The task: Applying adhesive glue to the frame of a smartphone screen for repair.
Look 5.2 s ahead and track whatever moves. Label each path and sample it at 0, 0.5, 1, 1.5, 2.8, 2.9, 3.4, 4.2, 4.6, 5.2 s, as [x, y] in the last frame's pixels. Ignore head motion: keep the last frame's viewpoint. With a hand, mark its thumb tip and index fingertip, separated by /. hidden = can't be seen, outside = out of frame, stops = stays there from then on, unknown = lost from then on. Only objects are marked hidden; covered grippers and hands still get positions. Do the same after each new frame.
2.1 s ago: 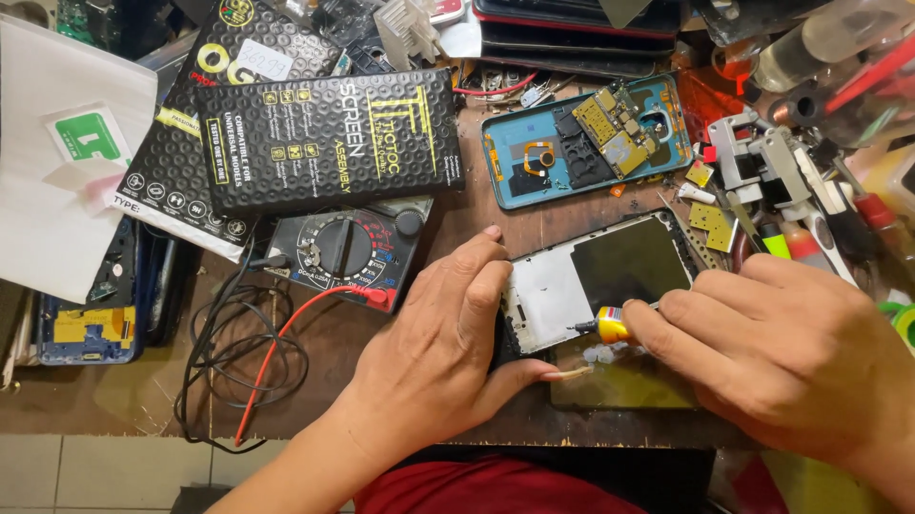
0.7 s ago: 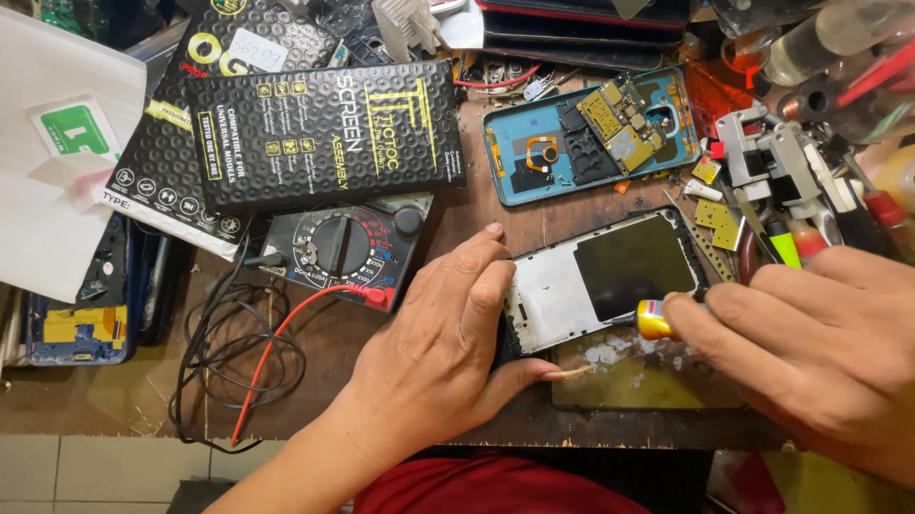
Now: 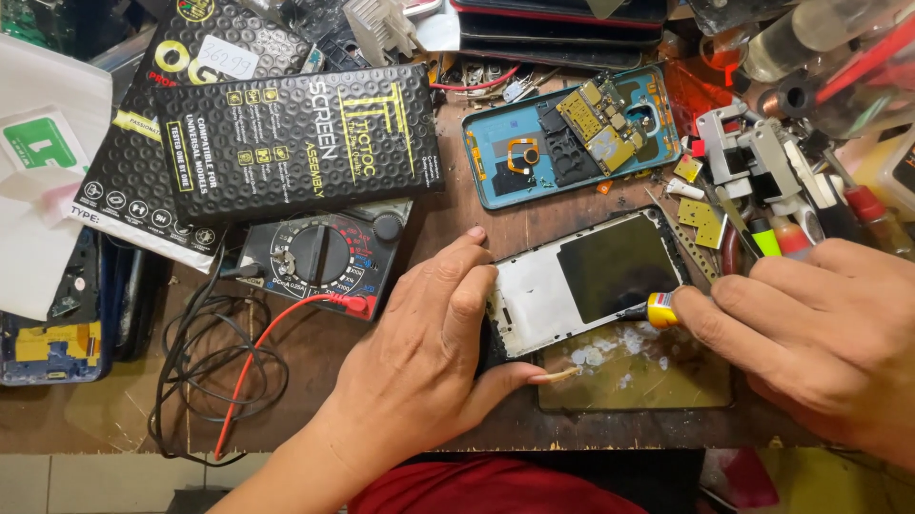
yellow glue tube with black nozzle: [665, 308] [668, 308] [743, 288] [729, 288] [601, 342] [629, 344] [799, 345] [716, 313] [593, 329] [542, 343]
left hand: [550, 378]/[495, 275] [550, 378]/[496, 277] [549, 373]/[495, 280] [551, 372]/[497, 279] [548, 383]/[492, 278] [547, 382]/[493, 276] [551, 379]/[500, 276] [558, 390]/[499, 265] [548, 379]/[485, 264] [535, 377]/[477, 266]
right hand: [722, 311]/[692, 295] [714, 316]/[695, 296] [794, 316]/[771, 270] [811, 300]/[756, 273] [635, 350]/[617, 316] [662, 342]/[628, 319] [782, 355]/[780, 334] [700, 342]/[701, 299] [636, 338]/[602, 311] [570, 348]/[556, 321]

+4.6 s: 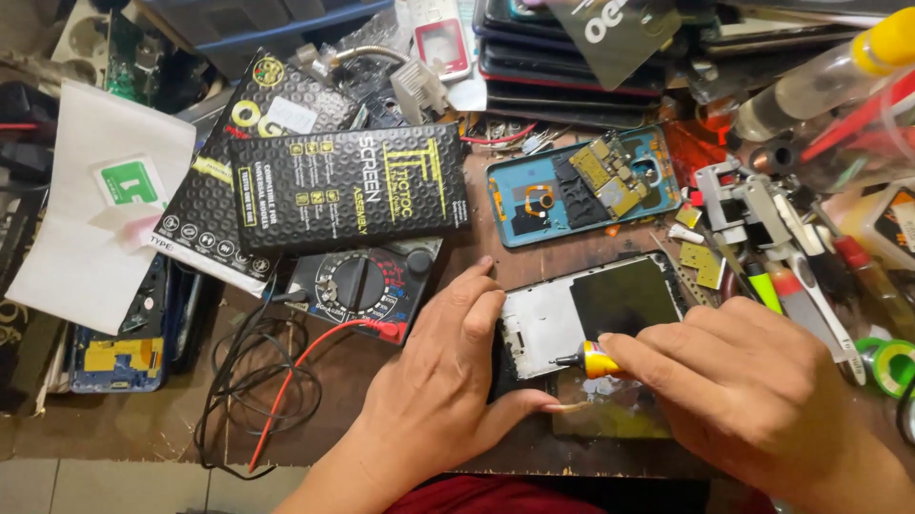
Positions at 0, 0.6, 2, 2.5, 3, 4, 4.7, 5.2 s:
yellow glue tube with black nozzle: [602, 358] [555, 370] [555, 371] [577, 358] [556, 368] [529, 292] [534, 290] [524, 292]
right hand: [641, 367]/[610, 343] [581, 375]/[568, 351] [570, 380]/[568, 352] [610, 357]/[589, 339] [578, 378]/[570, 350] [554, 288]/[551, 278] [554, 287]/[556, 275] [544, 291]/[544, 278]

